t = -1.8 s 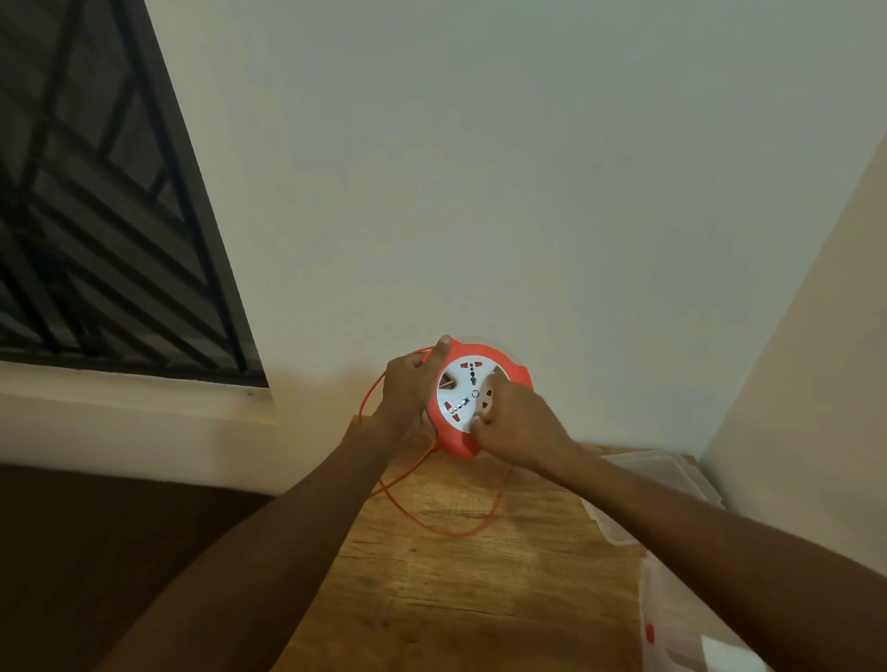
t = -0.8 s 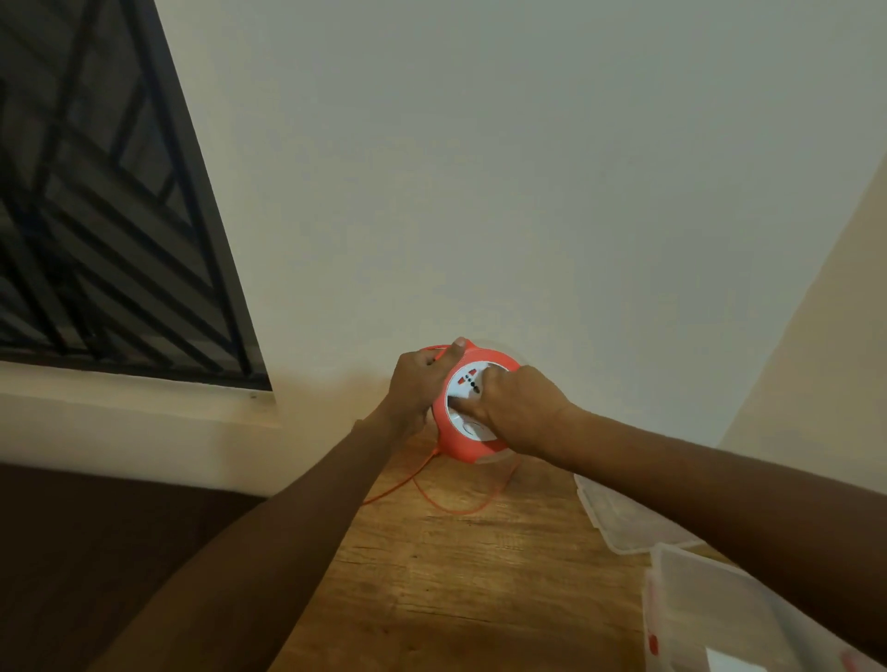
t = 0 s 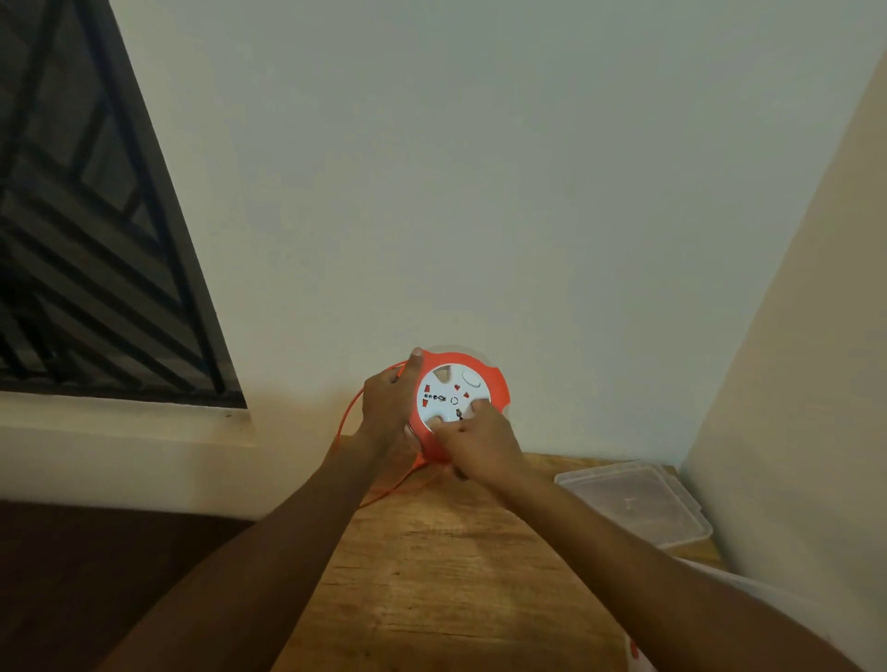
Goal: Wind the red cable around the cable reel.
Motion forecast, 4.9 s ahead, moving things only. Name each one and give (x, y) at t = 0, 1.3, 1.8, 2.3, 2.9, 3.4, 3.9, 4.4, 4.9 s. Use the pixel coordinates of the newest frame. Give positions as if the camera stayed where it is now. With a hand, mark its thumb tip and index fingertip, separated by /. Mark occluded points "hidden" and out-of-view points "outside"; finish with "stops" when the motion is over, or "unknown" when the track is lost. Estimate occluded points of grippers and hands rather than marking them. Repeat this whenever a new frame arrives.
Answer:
red and white cable reel: (456, 402) (463, 400) (453, 403) (453, 417) (454, 422) (458, 407) (444, 393) (453, 400) (448, 410)
left hand: (416, 353)/(428, 375) (428, 348)/(438, 369) (415, 351)/(421, 386) (435, 358)/(438, 385) (440, 360)/(444, 378) (425, 355)/(433, 374) (403, 343)/(415, 360) (425, 343)/(433, 351) (428, 348)/(434, 359)
right hand: (436, 421)/(457, 409) (441, 411)/(467, 382) (460, 435)/(463, 414) (485, 440)/(439, 437) (476, 446)/(425, 403) (442, 416)/(470, 387) (428, 430)/(430, 385) (473, 443)/(430, 401) (458, 443)/(424, 400)

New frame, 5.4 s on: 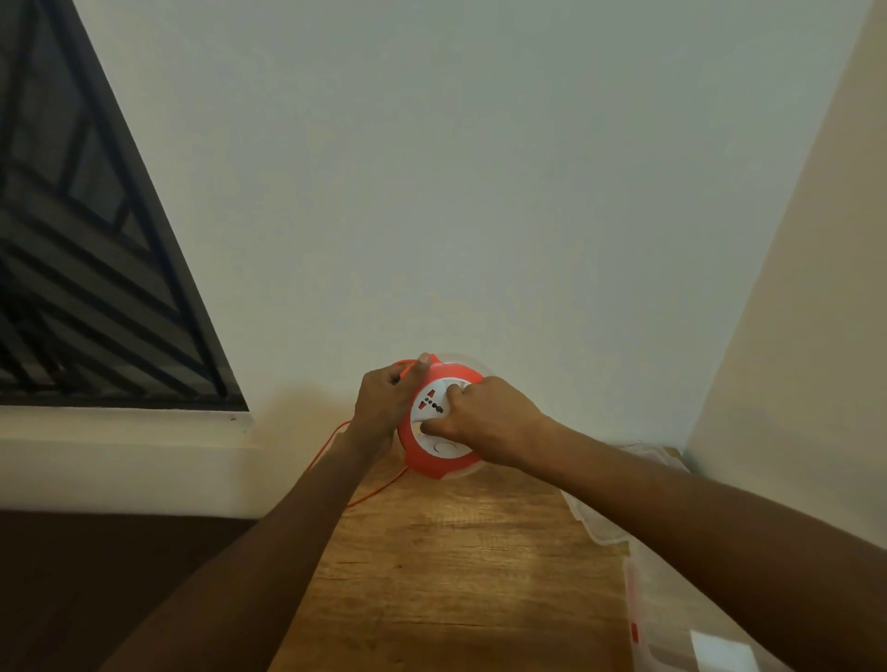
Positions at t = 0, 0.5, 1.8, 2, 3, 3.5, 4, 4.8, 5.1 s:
red and white cable reel: (446, 417) (464, 385) (437, 412) (436, 421) (435, 501) (460, 501) (454, 490) (405, 512) (408, 509)
left hand: (423, 356)/(433, 366) (417, 341)/(431, 363) (405, 354)/(418, 366) (403, 369)/(413, 382) (422, 438)/(419, 469) (432, 449)/(441, 473) (420, 442)/(430, 460) (401, 453)/(405, 480) (401, 451)/(407, 474)
right hand: (459, 441)/(443, 426) (438, 395)/(458, 347) (435, 446)/(416, 376) (418, 453)/(411, 390) (454, 547)/(403, 500) (440, 512)/(451, 462) (437, 498)/(465, 455) (434, 532)/(384, 529) (437, 528)/(388, 531)

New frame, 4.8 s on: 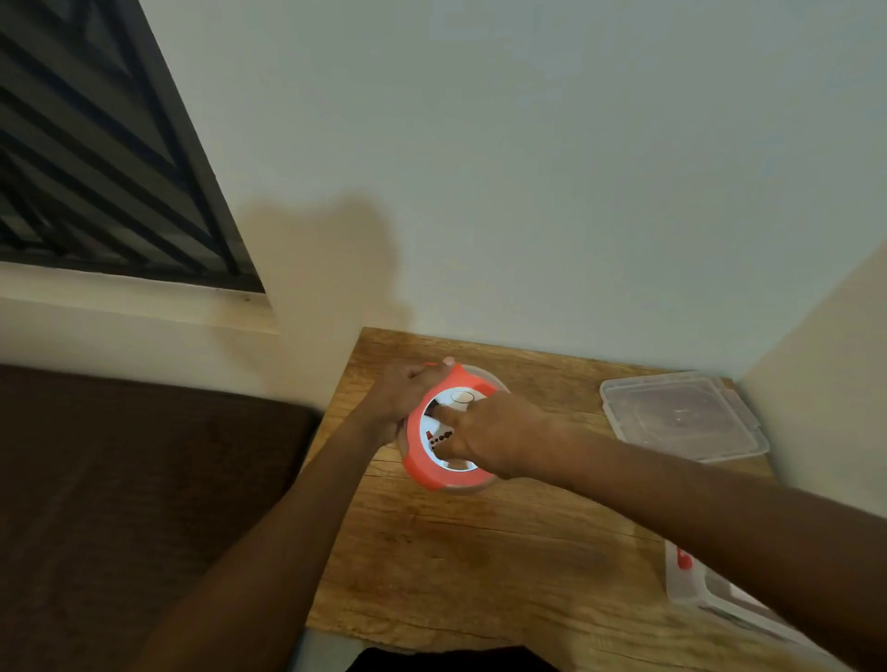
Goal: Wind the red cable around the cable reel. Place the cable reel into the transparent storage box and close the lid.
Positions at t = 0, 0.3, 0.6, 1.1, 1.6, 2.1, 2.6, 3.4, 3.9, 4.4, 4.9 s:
red and white cable reel: (456, 428) (460, 425) (462, 407) (470, 392) (461, 389) (424, 406) (412, 388) stops
transparent storage box with red latches: (735, 593) (735, 593) (735, 593) (735, 593) (735, 593) (735, 593) (735, 593) (735, 593) (735, 593) (769, 573) (685, 505)
transparent plastic lid: (682, 417) (682, 417) (682, 417) (682, 417) (682, 417) (682, 417) (682, 417) (682, 417) (682, 417) (688, 417) (634, 365)
left hand: (453, 363)/(455, 392) (454, 361)/(456, 386) (437, 349)/(446, 366) (442, 335)/(446, 344) (407, 332)/(373, 318) (408, 427)/(375, 390) (396, 403)/(366, 372) (500, 425)/(494, 393) (633, 437)/(618, 436) (637, 436)/(618, 428) (565, 377)/(561, 372)
right hand: (489, 452)/(432, 443) (491, 448)/(435, 445) (482, 452)/(427, 408) (432, 417)/(436, 374) (479, 401)/(489, 390) (436, 412)/(448, 401) (421, 396)/(446, 379) (510, 449)/(531, 418) (880, 593)/outside (869, 646)/outside (792, 542)/(786, 530)

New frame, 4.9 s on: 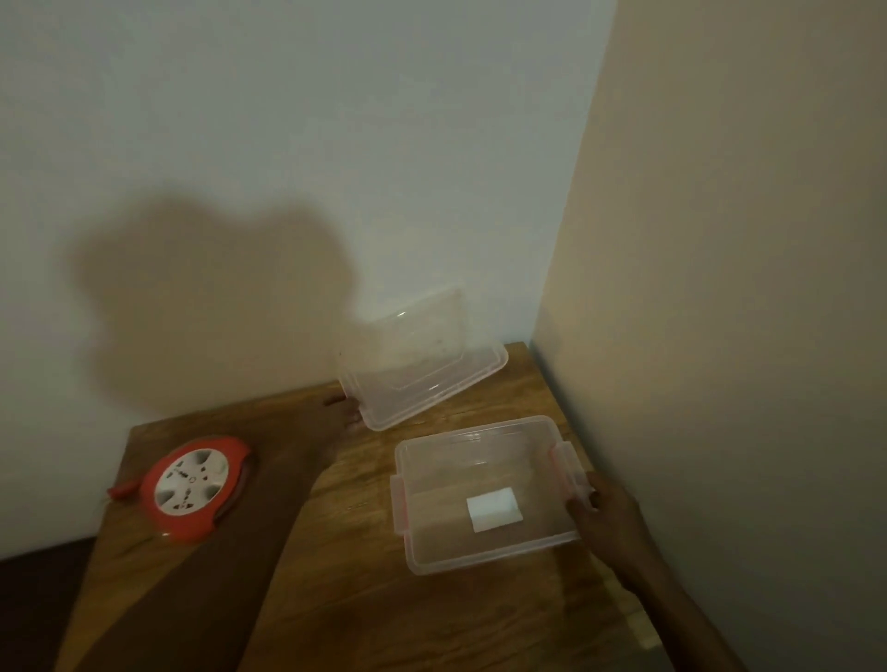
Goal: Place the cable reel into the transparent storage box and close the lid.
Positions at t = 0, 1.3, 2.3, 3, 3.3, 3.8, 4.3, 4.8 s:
transparent storage box with red latches: (488, 495) (360, 432) (356, 453) (357, 462) stops
transparent plastic lid: (420, 371) (401, 582) (404, 577) (411, 600) stops
left hand: (357, 410)/(357, 403) (271, 654)/(290, 632) (280, 633)/(278, 649) (278, 650)/(282, 658) (279, 646)/(278, 671) (281, 628)/(265, 613) (160, 457)/(146, 428) (169, 467)/(163, 472)
right hand: (570, 493)/(562, 484) (415, 429)/(427, 420) (411, 450)/(428, 441) (415, 453)/(433, 449) (416, 454)/(435, 454) (431, 443)/(450, 424) (201, 518)/(199, 483) (195, 500)/(227, 469)

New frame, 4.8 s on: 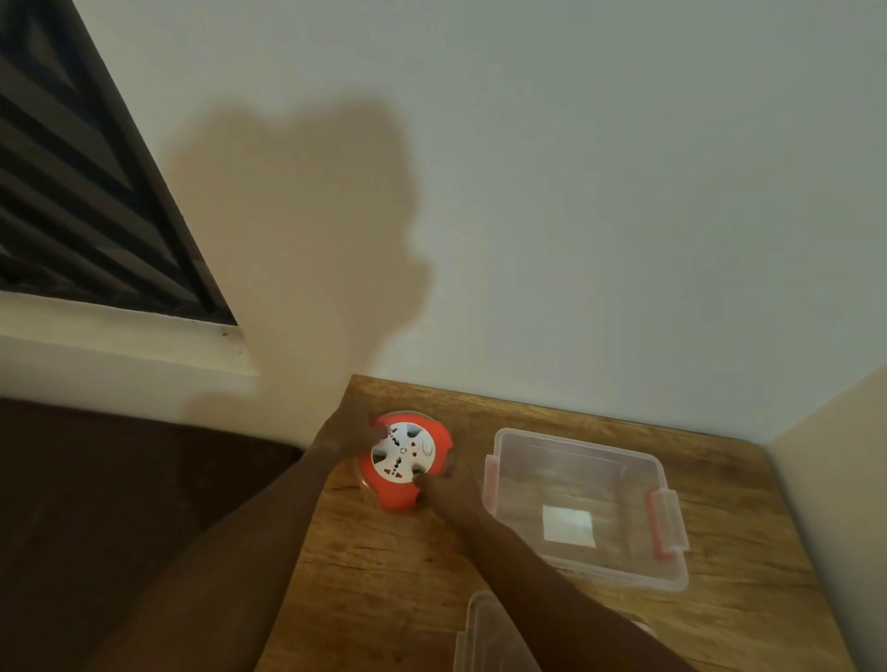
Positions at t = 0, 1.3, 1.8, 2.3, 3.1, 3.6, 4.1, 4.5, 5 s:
red and white cable reel: (405, 456) (594, 513) (577, 517) stops
transparent plastic lid: (502, 644) (502, 644) (502, 644) (502, 644) (528, 562) (552, 420) (537, 445) (534, 466) (532, 473)
left hand: (387, 428)/(378, 428) (569, 497)/(561, 453) (564, 518)/(546, 462) (462, 550)/(468, 545) (487, 580)/(509, 577) (493, 460)/(504, 451) (501, 499)/(489, 456) (484, 496)/(490, 472) (527, 470)/(529, 443)
right hand: (413, 474)/(435, 453) (628, 519)/(630, 469) (602, 523)/(611, 481) (683, 592)/(706, 595) (738, 652)/(737, 652) (745, 496)/(734, 487) (690, 516)/(701, 497) (672, 538)/(684, 515) (660, 533)/(672, 510)

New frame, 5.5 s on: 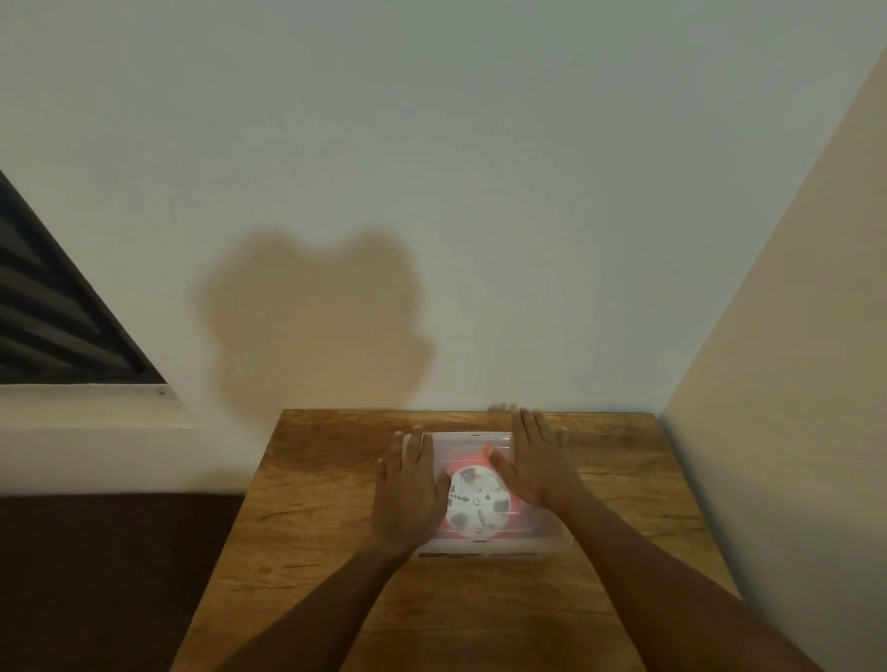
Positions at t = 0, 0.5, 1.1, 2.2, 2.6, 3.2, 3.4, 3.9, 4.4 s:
red and white cable reel: (477, 499) (477, 499) (477, 499) (477, 499) (477, 499) (477, 499) (477, 499) (475, 496) (580, 430)
transparent storage box with red latches: (481, 499) (481, 499) (477, 498) (477, 497) (476, 498) (475, 498) (476, 498) (475, 496) (579, 438)
transparent plastic lid: (481, 490) (481, 491) (478, 490) (478, 489) (477, 490) (475, 489) (476, 490) (476, 489) (585, 423)
left hand: (447, 467)/(424, 432) (450, 466)/(426, 432) (415, 470)/(407, 468) (409, 470)/(410, 466) (421, 480)/(434, 481) (410, 484)/(402, 471) (403, 481)/(403, 472) (408, 484)/(408, 465) (495, 423)/(510, 430)
right hand: (490, 447)/(518, 409) (475, 527)/(496, 469) (550, 509)/(559, 480) (553, 483)/(558, 466) (548, 482)/(547, 472) (548, 483)/(551, 470) (550, 485)/(552, 469) (553, 488)/(555, 471) (673, 426)/(660, 419)

